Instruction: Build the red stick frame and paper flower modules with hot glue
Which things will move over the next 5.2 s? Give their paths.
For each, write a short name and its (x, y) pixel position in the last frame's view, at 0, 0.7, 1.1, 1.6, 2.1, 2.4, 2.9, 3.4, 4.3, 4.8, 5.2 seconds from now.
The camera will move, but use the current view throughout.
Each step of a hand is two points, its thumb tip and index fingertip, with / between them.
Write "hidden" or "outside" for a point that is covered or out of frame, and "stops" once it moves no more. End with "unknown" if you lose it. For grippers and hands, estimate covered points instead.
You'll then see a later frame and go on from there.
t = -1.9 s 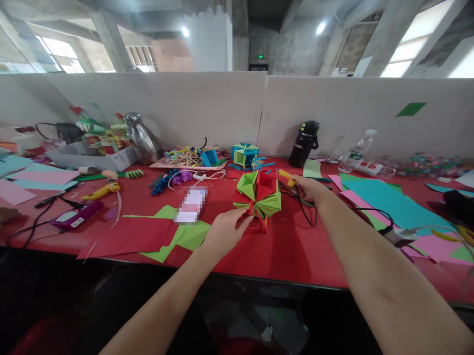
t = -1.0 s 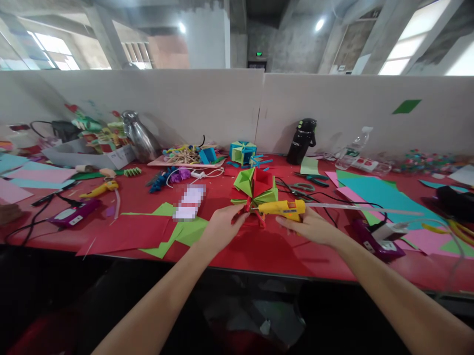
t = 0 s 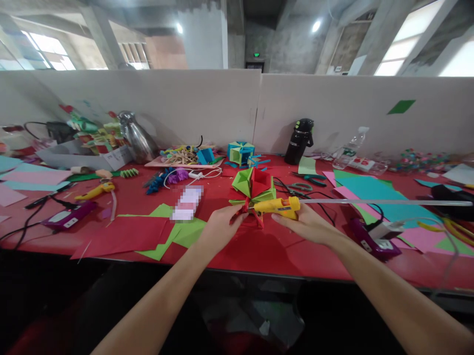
yellow hot glue gun: (281, 205) (281, 204) (282, 204) (318, 186) (301, 195) stops
right hand: (274, 216)/(269, 211) (274, 216)/(270, 212) (275, 214)/(274, 212) (309, 202)/(312, 201) (306, 212)/(311, 210) (307, 214)/(310, 208) (282, 224)/(280, 221) (260, 219)/(259, 218) (259, 221)/(250, 211) stops

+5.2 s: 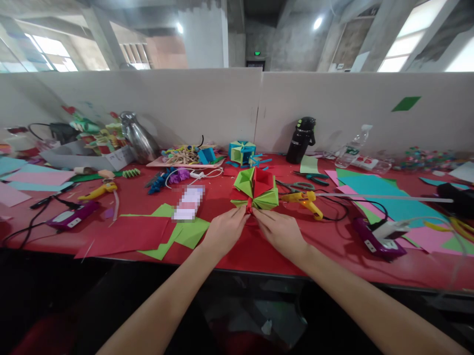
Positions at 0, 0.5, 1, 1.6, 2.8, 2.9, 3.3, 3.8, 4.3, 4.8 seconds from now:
left hand: (247, 217)/(249, 210) (247, 217)/(247, 209) (247, 215)/(247, 207) (249, 219)/(246, 220) (250, 213)/(252, 219) stops
right hand: (260, 220)/(249, 211) (269, 217)/(269, 220) (313, 216)/(335, 221) (262, 220)/(260, 214) (259, 215)/(250, 211) (258, 216)/(249, 210) (258, 217)/(248, 210) stops

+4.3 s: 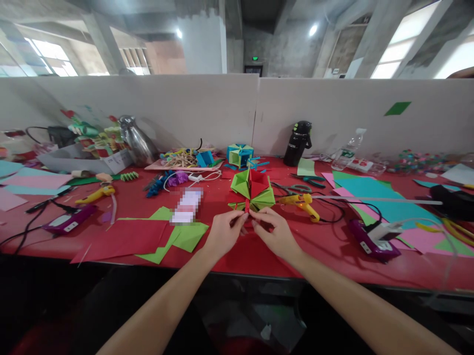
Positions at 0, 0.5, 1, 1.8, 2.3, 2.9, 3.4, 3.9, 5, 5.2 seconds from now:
left hand: (248, 215)/(251, 221) (249, 217)/(252, 221) (249, 217)/(252, 222) (248, 218)/(252, 222) (247, 219)/(251, 223) (249, 219)/(251, 224) (249, 226)/(257, 220) (250, 228)/(259, 219) (247, 220)/(251, 211) (241, 226)/(247, 213)
right hand: (254, 222)/(246, 214) (254, 223)/(246, 216) (255, 224)/(246, 216) (256, 224)/(247, 214) (255, 224)/(247, 213) (256, 221)/(251, 215) (258, 219)/(256, 217) (260, 218)/(257, 218) (263, 215)/(260, 217) (264, 214)/(260, 216)

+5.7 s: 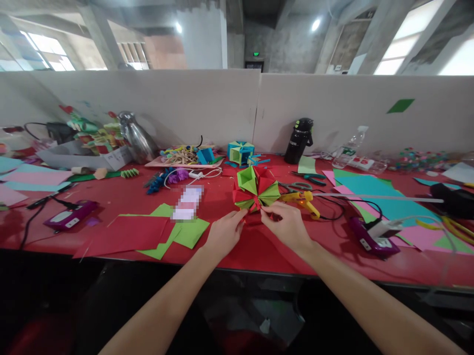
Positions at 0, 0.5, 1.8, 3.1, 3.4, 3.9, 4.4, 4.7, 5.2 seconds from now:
left hand: (241, 222)/(247, 212) (242, 222)/(246, 212) (245, 220)/(252, 210) (244, 220)/(254, 209) (248, 221)/(254, 210) (251, 214)/(255, 210) stops

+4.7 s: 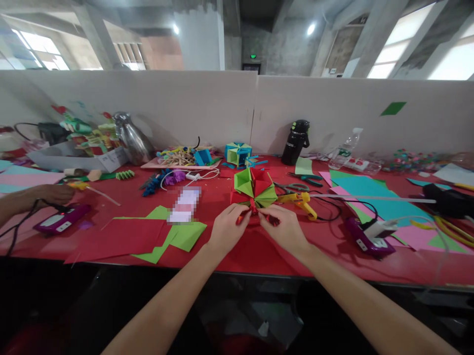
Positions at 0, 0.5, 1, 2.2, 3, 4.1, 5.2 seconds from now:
yellow hot glue gun: (298, 199) (298, 199) (298, 199) (284, 194) (284, 193) hidden (298, 197)
right hand: (261, 216)/(255, 212) (260, 214)/(255, 212) (303, 214)/(323, 217) (285, 204)/(280, 196) (285, 204)/(282, 197) unknown

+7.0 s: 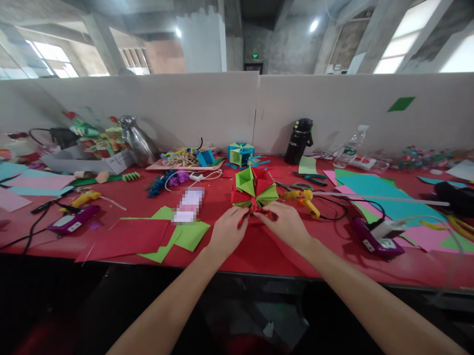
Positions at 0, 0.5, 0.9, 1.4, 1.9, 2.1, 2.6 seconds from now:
left hand: (247, 216)/(251, 211) (248, 217)/(252, 212) (247, 218)/(252, 212) (249, 220)/(255, 212) (251, 222)/(256, 212) (251, 226)/(256, 211) (261, 236)/(261, 209)

